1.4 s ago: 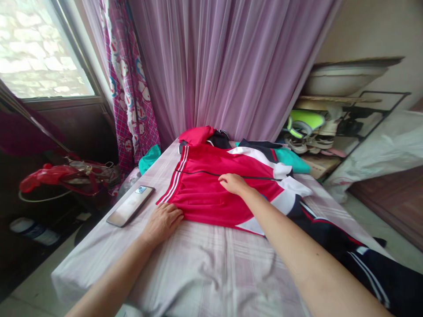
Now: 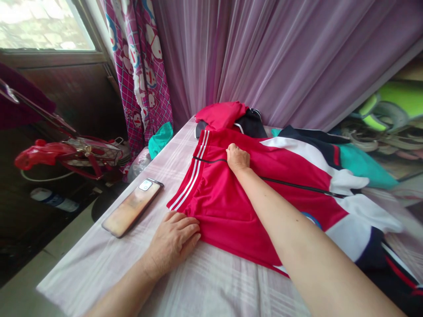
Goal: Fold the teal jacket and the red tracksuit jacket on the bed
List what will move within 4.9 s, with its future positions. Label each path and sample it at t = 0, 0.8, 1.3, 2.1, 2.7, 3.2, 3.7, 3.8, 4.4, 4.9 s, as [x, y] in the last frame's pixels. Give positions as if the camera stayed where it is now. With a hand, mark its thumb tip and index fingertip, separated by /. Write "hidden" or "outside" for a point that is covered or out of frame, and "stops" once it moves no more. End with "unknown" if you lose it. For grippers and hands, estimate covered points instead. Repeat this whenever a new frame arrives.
red, white and navy tracksuit jacket: [261, 180] [267, 182] [269, 183] [266, 188] [267, 186] [265, 183] stops
left hand: [200, 234]/[202, 233] [199, 231]/[200, 232] [199, 231]/[199, 232] [199, 231]/[202, 230] [199, 232]/[203, 230] [201, 234]/[202, 231] [214, 197]/[214, 183] [214, 198]/[213, 183] [217, 204]/[222, 194] [226, 220]/[230, 201]
right hand: [227, 151]/[229, 151] [234, 167]/[235, 167] [236, 167]/[237, 166] [245, 171]/[245, 171] [243, 170]/[244, 169] [241, 194]/[239, 180] [270, 202]/[268, 188] [295, 203]/[294, 190] [309, 205]/[310, 194] [260, 217]/[257, 200]

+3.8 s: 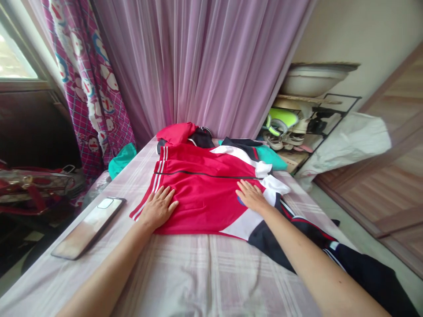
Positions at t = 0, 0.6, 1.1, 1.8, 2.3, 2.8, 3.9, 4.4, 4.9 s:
left hand: [177, 202]/[176, 190] [178, 205]/[183, 197] [188, 217]/[190, 201] stops
right hand: [237, 191]/[237, 183] [246, 191]/[247, 183] [213, 207]/[211, 196] [239, 199]/[241, 190] [254, 198]/[256, 191] [264, 196]/[260, 192] [286, 219]/[291, 222] [301, 230]/[302, 231] [309, 231]/[310, 232]

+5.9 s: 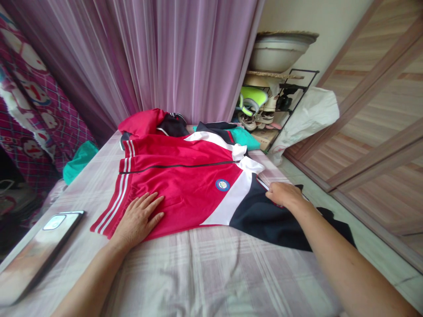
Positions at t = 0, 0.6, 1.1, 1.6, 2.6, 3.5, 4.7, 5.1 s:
left hand: [163, 214]/[163, 197] [163, 216]/[164, 195] [159, 206]/[160, 193] [155, 208]/[151, 193] [125, 214]/[123, 204] [125, 217]/[128, 205] [137, 232]/[140, 226] [139, 236]/[139, 231]
right hand: [268, 193]/[271, 195] [230, 185]/[225, 173] [244, 185]/[240, 177] [218, 189]/[216, 178] [237, 190]/[235, 183] [238, 191]/[236, 184] [222, 212]/[220, 214] [218, 223]/[219, 226]

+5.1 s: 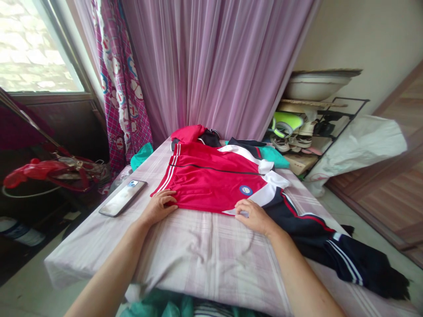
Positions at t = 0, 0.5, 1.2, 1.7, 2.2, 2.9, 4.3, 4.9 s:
left hand: [178, 206]/[177, 203] [178, 201]/[177, 204] [176, 196]/[176, 191] [177, 205]/[177, 194] [166, 202]/[170, 193] [170, 174]/[168, 176] [172, 177]/[171, 171] [191, 192]/[193, 185]
right hand: [238, 215]/[238, 217] [239, 213]/[234, 214] [239, 216]/[233, 215] [240, 220]/[234, 213] [268, 223]/[254, 214] unknown

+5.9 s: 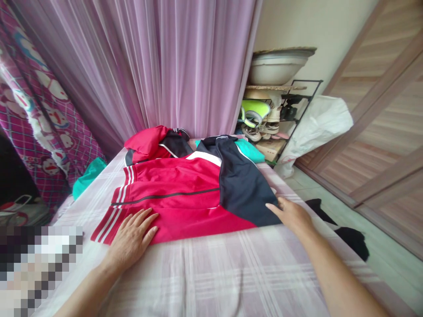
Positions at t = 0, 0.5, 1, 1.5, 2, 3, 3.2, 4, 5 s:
left hand: [155, 227]/[158, 214] [155, 229]/[158, 214] [154, 230]/[158, 215] [153, 229]/[158, 214] [183, 214]/[184, 197] [156, 208]/[139, 194] [165, 205]/[165, 188] [125, 216]/[125, 205] [173, 212]/[169, 199]
right hand: [267, 202]/[275, 208] [262, 201]/[256, 191] [257, 178]/[253, 180] [235, 146]/[231, 150] [226, 217]/[215, 209] [254, 212]/[240, 208] [254, 212]/[240, 209] [256, 217]/[246, 210] [230, 197]/[228, 186]

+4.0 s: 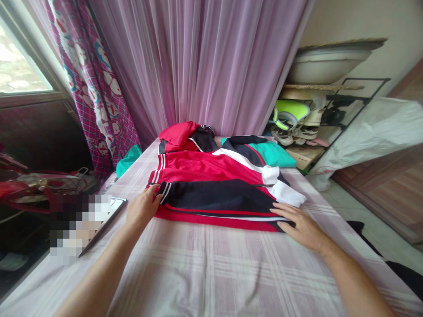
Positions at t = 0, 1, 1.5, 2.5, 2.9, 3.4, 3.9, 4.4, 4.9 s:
left hand: [159, 194]/[158, 185] [196, 199]/[194, 187] [196, 199]/[193, 187] [198, 198]/[196, 190] [198, 199]/[196, 190] [198, 200]/[196, 191] [205, 193]/[202, 183] [182, 157]/[183, 154] [178, 148]/[176, 150]
right hand: [279, 220]/[268, 212] [252, 196]/[251, 186] [208, 208]/[203, 197] [237, 181]/[232, 172] [231, 182]/[230, 176] [240, 171]/[237, 168] stops

